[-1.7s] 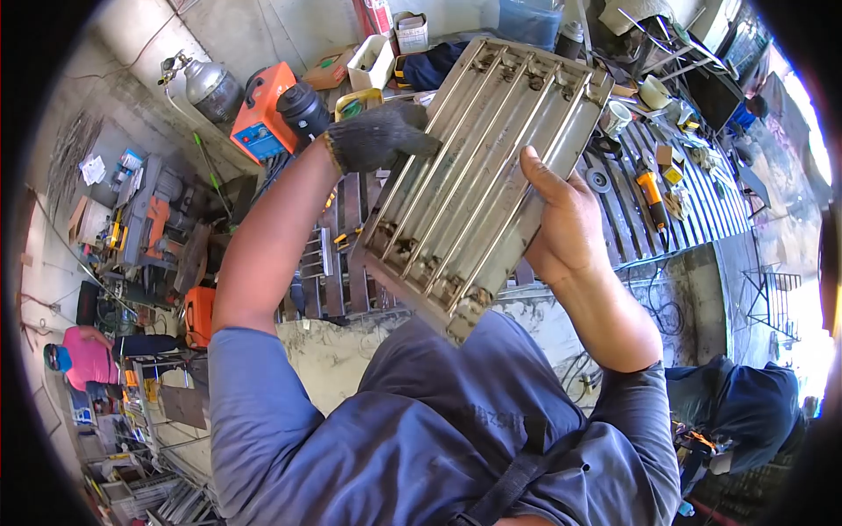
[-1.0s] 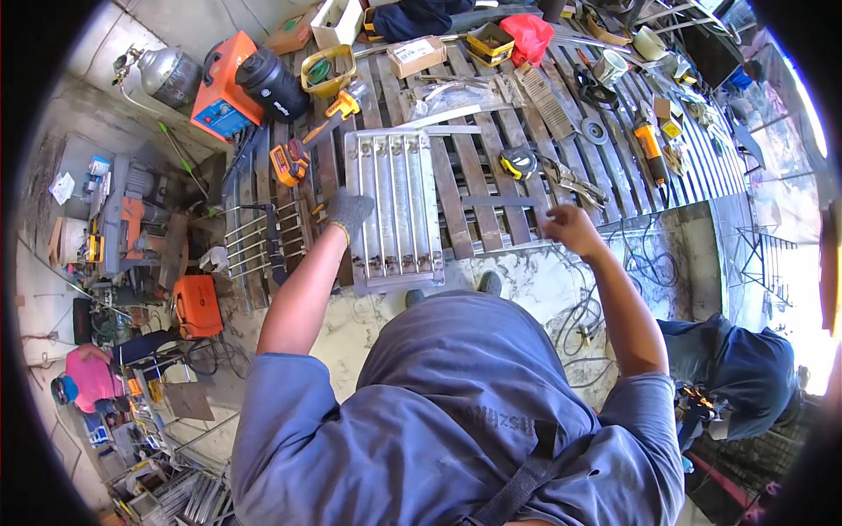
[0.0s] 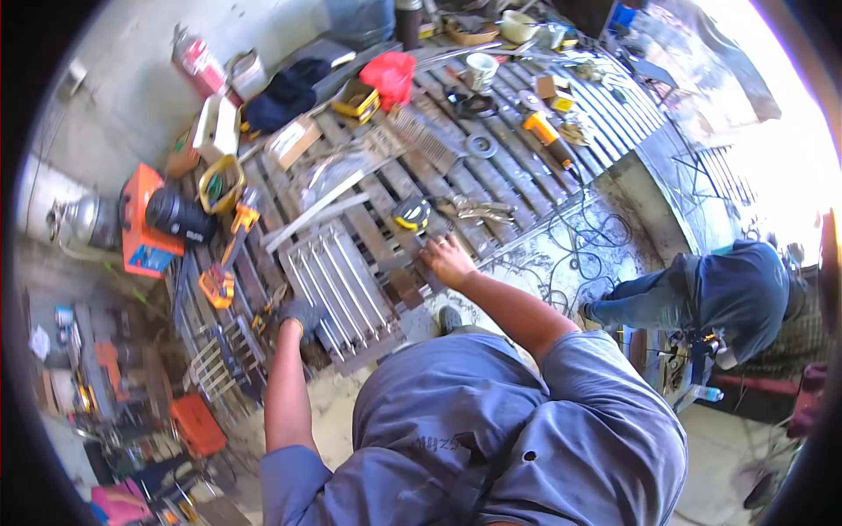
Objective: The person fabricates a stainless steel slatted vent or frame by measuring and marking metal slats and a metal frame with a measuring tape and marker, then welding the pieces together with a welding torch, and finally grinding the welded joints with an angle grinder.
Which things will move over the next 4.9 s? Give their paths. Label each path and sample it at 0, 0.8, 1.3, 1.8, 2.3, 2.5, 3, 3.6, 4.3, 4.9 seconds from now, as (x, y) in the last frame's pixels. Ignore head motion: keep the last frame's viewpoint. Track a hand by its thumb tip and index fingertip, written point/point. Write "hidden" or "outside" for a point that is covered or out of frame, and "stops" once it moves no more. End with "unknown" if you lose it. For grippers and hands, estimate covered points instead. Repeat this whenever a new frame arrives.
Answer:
stainless steel tray frame with welded rods: (339, 295) (324, 307) (324, 307) (324, 307) hidden hidden hidden hidden hidden hidden
left hand: (325, 311)/(312, 317) (385, 422)/(382, 422) (461, 500)/(465, 503) (514, 513)/(513, 512) outside outside (506, 503)/(505, 496) outside outside (572, 511)/(568, 506)
right hand: (431, 262)/(426, 253) (417, 331)/(406, 326) (467, 383)/(458, 378) (410, 438)/(399, 433) (355, 493)/(352, 492) outside outside outside outside outside

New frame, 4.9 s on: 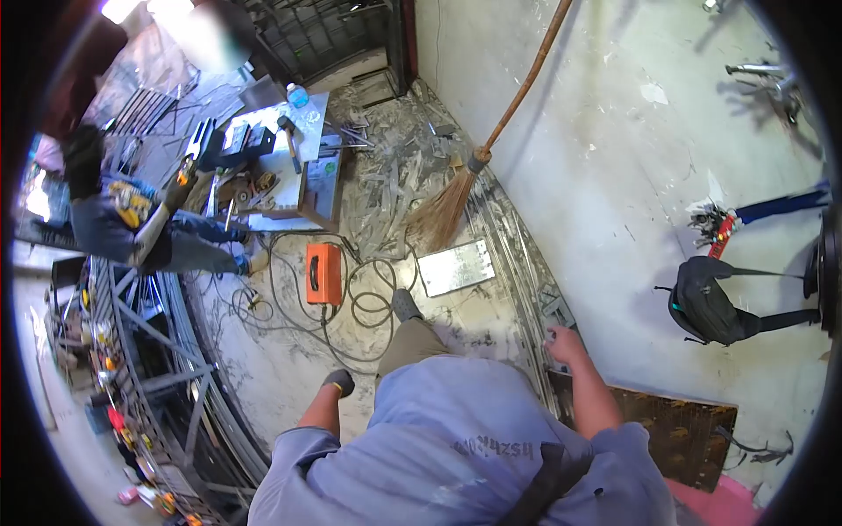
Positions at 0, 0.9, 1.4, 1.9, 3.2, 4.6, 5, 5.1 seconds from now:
short flat stainless steel strip: hidden hidden hidden hidden hidden (455, 149) (447, 120) (458, 114)
left hand: (349, 383)/(346, 383) (314, 241)/(312, 243) (368, 114)/(366, 118) (366, 128)/(364, 131) unknown
right hand: (545, 345)/(549, 332) (558, 93)/(559, 67) (600, 61)/(620, 48) (608, 78)/(634, 67) unknown

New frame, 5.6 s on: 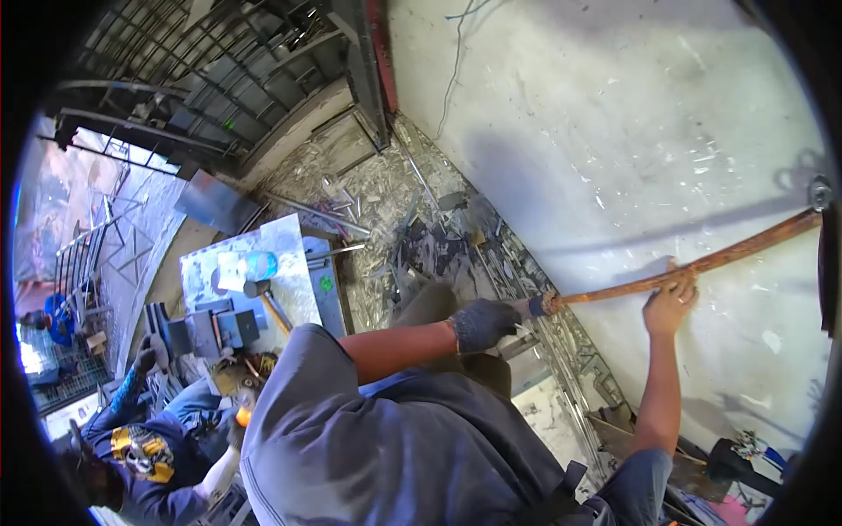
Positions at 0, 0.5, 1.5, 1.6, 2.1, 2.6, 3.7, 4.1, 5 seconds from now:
short flat stainless steel strip: (521, 309) (537, 423) (542, 524) outside outside outside outside outside outside
left hand: (513, 336)/(516, 325) (542, 415)/(535, 409) (588, 499)/(577, 497) (566, 513)/(566, 510) outside outside outside outside outside
right hand: (657, 292)/(674, 267) (525, 444)/(525, 443) outside outside outside outside outside outside outside

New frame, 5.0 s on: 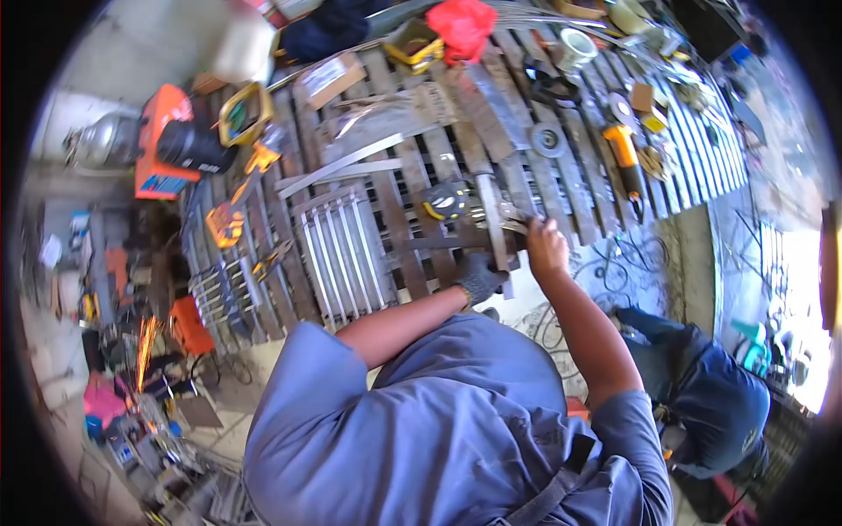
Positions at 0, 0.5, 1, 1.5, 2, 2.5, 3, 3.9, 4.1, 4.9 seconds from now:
short flat stainless steel strip: (495, 233) (422, 260) (374, 300) (367, 308) (359, 310) (363, 305) (361, 304) (370, 301) (370, 300) (388, 297)
left hand: (507, 274)/(500, 270) (419, 315)/(418, 307) (337, 322)/(341, 311) (340, 310)/(338, 299) (328, 320)/(326, 317) (334, 314)/(330, 315) (329, 310)/(329, 309) (362, 334)/(354, 308) stops
right hand: (539, 234)/(542, 219) (537, 243)/(539, 223) (523, 276)/(524, 250) (417, 303)/(407, 287) (409, 302)/(401, 293) (410, 298)/(400, 289) (407, 299)/(397, 289) (405, 298)/(395, 287) (405, 297)/(395, 287) (419, 300)/(419, 274)

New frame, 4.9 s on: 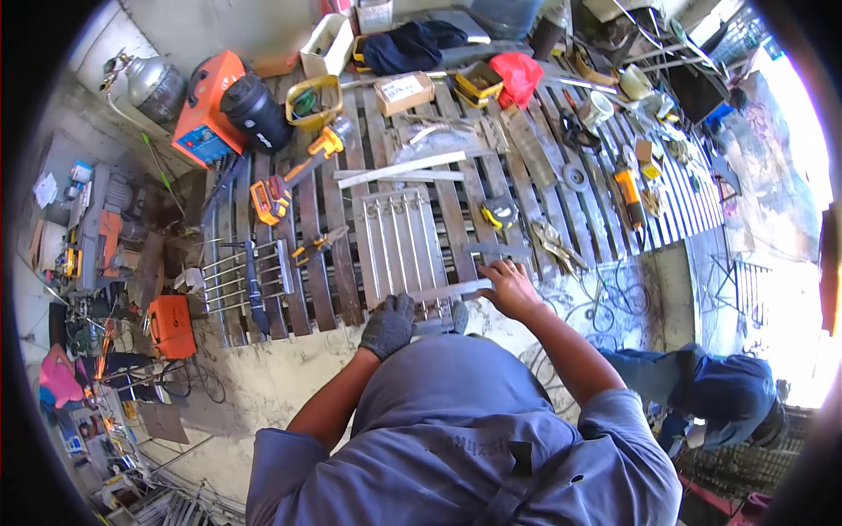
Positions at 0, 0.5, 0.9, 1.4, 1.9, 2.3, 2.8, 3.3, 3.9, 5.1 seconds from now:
short flat stainless steel strip: (447, 291) (440, 293) (441, 295) (431, 293) stops
marker pen: hidden hidden hidden (422, 142) (393, 122) (497, 398) (524, 335) (536, 302) (476, 297) (462, 294)
left hand: (412, 326)/(408, 304) (409, 320)/(406, 303) (417, 326)/(408, 303) (425, 324)/(410, 301) (419, 320)/(410, 302) (418, 308)/(409, 298) (416, 312)/(413, 304) (414, 313)/(411, 304) stops
right hand: (480, 292)/(482, 269) (482, 229)/(479, 218) (442, 137)/(427, 125) (435, 136)/(425, 132) (400, 125)/(395, 117) (491, 347)/(457, 348) (443, 442)/(429, 438) (540, 310)/(523, 297) (458, 291)/(455, 292) (446, 296)/(453, 294)

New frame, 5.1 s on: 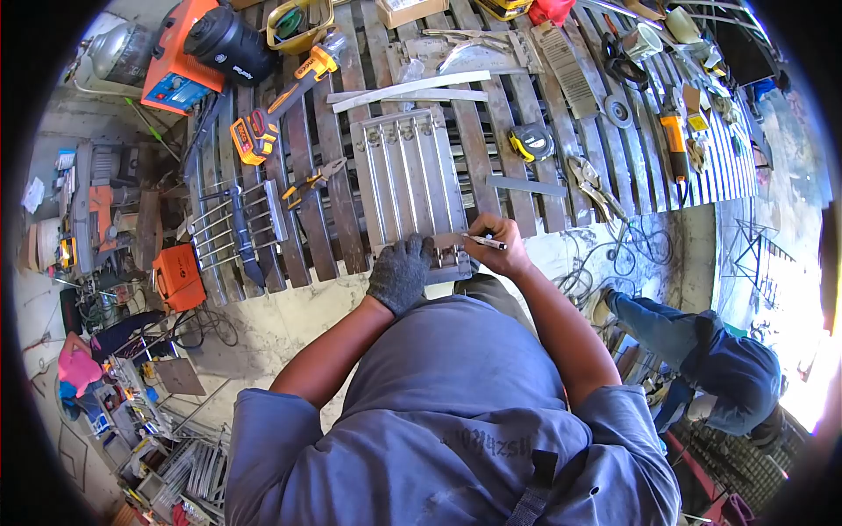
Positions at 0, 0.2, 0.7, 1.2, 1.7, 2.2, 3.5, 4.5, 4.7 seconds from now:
short flat stainless steel strip: (447, 241) (447, 240) (447, 240) (463, 237) (461, 199) (345, 151) (404, 161) (425, 233) (420, 226)
marker pen: (484, 241) (483, 240) (483, 248) hidden outside (500, 490) (542, 242) (472, 34) (472, 34)
left hand: (421, 263)/(427, 242) (420, 263)/(426, 241) (419, 264)/(426, 239) (428, 253)/(436, 230) (446, 257)/(436, 242) (409, 275)/(424, 255) (413, 231)/(419, 217) (435, 243)/(436, 227) (440, 238)/(436, 223)
right hand: (464, 241)/(473, 239) (464, 242)/(473, 239) (467, 251)/(474, 246) (648, 501)/(625, 500) (562, 438)/(602, 451) (476, 367)/(482, 317) (516, 202)/(505, 222) (519, 72)/(520, 58) (587, 167)/(588, 144)

